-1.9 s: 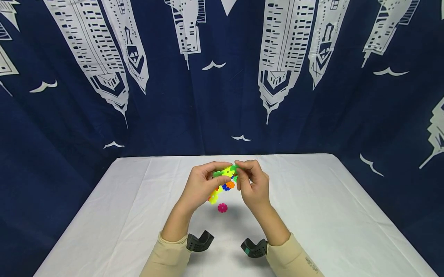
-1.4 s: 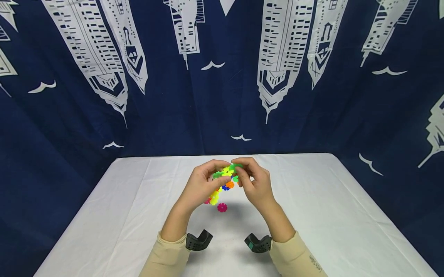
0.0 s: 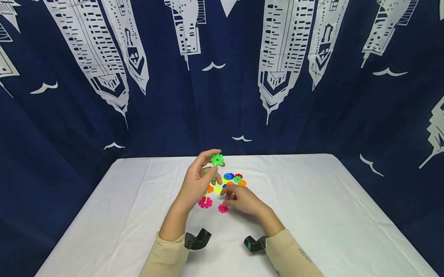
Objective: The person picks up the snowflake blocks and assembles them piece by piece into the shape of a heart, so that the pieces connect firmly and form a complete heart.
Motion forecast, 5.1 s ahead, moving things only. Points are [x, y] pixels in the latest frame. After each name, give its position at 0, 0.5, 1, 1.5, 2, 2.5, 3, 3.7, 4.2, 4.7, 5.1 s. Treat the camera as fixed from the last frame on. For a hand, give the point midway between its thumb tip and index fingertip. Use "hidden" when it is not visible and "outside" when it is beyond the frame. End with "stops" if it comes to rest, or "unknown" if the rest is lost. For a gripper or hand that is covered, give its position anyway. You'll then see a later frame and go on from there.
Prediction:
green snowflake block: [217, 160] [219, 161] [222, 163] [224, 165] [228, 169] [227, 171] [226, 170] [224, 171] [224, 171] [223, 171] [220, 169]
pink snowflake block: [223, 209] [223, 209] [224, 205] [233, 180] [241, 164] [238, 166] [237, 168] [233, 169] [234, 170] [232, 170] [228, 164]
left hand: [224, 160] [226, 161] [227, 162] [231, 166] [235, 169] [232, 171] [233, 172] [231, 172] [231, 172] [231, 172] [229, 169]
right hand: [228, 200] [228, 209] [228, 205] [234, 177] [244, 163] [242, 165] [240, 168] [237, 170] stops

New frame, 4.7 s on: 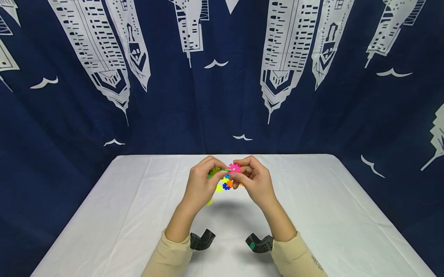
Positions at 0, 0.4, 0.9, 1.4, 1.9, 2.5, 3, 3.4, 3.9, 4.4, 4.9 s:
pink snowflake block: [234, 169] [230, 163] [227, 163] [224, 164] [224, 163] [226, 164] [224, 163] [229, 167] stops
green snowflake block: [238, 179] [238, 179] [238, 179] [238, 179] [239, 178] [244, 160] [245, 157] [244, 160] [241, 162] stops
right hand: [237, 169] [238, 166] [243, 171] [242, 179] [243, 179] [248, 159] [248, 155] [247, 157] [246, 159] [243, 161] [241, 160]

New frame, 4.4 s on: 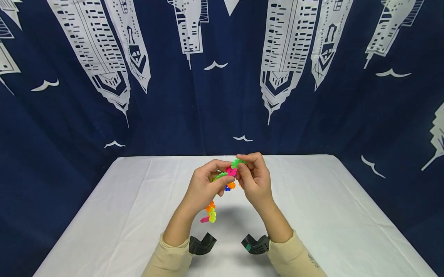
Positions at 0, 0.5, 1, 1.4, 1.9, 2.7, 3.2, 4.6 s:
multicolored snowflake block chain: [216, 182] [217, 182] [217, 181] [216, 184] [213, 185] [207, 187] [209, 189] [215, 178]
green snowflake block: [222, 175] [221, 175] [218, 171] [217, 171] [211, 170] [209, 176] [212, 179] hidden
pink snowflake block: [231, 172] [231, 169] [225, 165] [224, 164] [216, 163] [210, 168] hidden [217, 173]
green snowflake block: [237, 163] [238, 162] [228, 157] [226, 157] [219, 155] [211, 158] [217, 163] [226, 171]
orange snowflake block: [244, 184] [244, 184] [244, 184] [244, 184] [243, 186] [243, 188] [239, 175] [235, 169]
left hand: [239, 173] [239, 171] [232, 165] [231, 165] [225, 157] [217, 157] [221, 162] [231, 172]
right hand: [243, 161] [241, 161] [245, 162] [246, 178] [246, 189] [245, 189] [242, 173] [238, 169]

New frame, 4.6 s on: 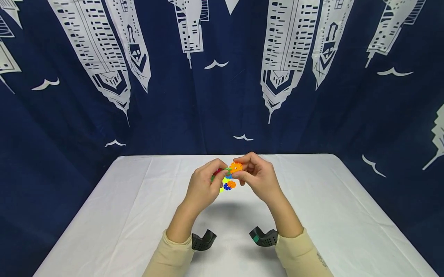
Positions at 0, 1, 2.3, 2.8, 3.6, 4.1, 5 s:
multicolored snowflake block chain: [215, 178] [216, 190] [212, 192] [210, 193] [216, 185] stops
green snowflake block: [226, 170] [222, 170] [215, 168] [217, 171] [222, 175] stops
orange snowflake block: [235, 168] [225, 161] [221, 161] [226, 163] [232, 168] stops
orange snowflake block: [232, 184] [232, 184] [235, 190] [241, 176] [241, 160] [238, 164] [236, 162]
left hand: [232, 172] [227, 167] [232, 162] [234, 165] [240, 171] [239, 173] [237, 169]
right hand: [238, 169] [240, 163] [236, 191] [247, 172] [243, 159] [240, 162] [243, 156]

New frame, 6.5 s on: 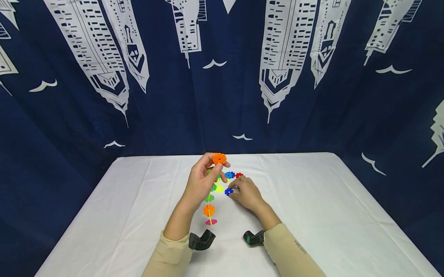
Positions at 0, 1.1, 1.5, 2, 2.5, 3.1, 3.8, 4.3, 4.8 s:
multicolored snowflake block chain: [211, 189] [210, 189] [210, 186] [209, 192] [208, 194] [208, 194] [224, 186] [244, 171] [240, 163]
pink snowflake block: hidden [212, 181] hidden hidden hidden hidden hidden [249, 164] [251, 157]
orange snowflake block: hidden [217, 168] [216, 168] [219, 172] [220, 174] [221, 175] [230, 172] [262, 152] [266, 151]
orange snowflake block: [219, 159] [219, 157] [223, 162] [226, 165] [228, 168] [229, 170] [235, 165] [270, 148] [273, 148]
dark blue snowflake block: [229, 192] [230, 177] [235, 165] [238, 159] [237, 160] [236, 162] [242, 158] [280, 142] [282, 144]
left hand: [229, 163] [228, 157] [231, 162] [235, 167] [237, 170] [238, 172] [239, 167] [240, 187] [223, 173]
right hand: [234, 192] [236, 175] [239, 164] [244, 158] [241, 157] [240, 160] [244, 161] [280, 143] [283, 144]

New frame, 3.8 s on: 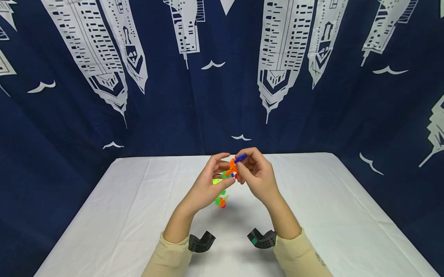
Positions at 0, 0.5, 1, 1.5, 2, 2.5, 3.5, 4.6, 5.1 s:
multicolored snowflake block chain: [223, 186] [242, 171] [239, 163] [221, 164] [222, 179] [233, 187] [243, 173] [248, 177] [249, 177]
pink snowflake block: hidden [247, 164] [250, 157] [233, 165] [229, 186] [236, 199] hidden [247, 187] [249, 188]
orange snowflake block: [229, 172] [261, 153] [265, 151] [243, 169] [233, 193] [239, 210] [243, 190] [245, 198] [248, 198]
orange snowflake block: [233, 165] [269, 148] [271, 149] [249, 171] hidden hidden hidden hidden hidden
dark blue snowflake block: [241, 158] [278, 142] [281, 144] [252, 175] [237, 199] [242, 220] [245, 196] [245, 207] [248, 207]
left hand: [237, 167] [238, 187] [222, 174] [209, 160] [219, 168] [228, 170] [227, 165] [219, 176] [223, 185]
right hand: [242, 162] [278, 143] [281, 145] [256, 168] [243, 173] [231, 175] [233, 166] [243, 159] [242, 160]

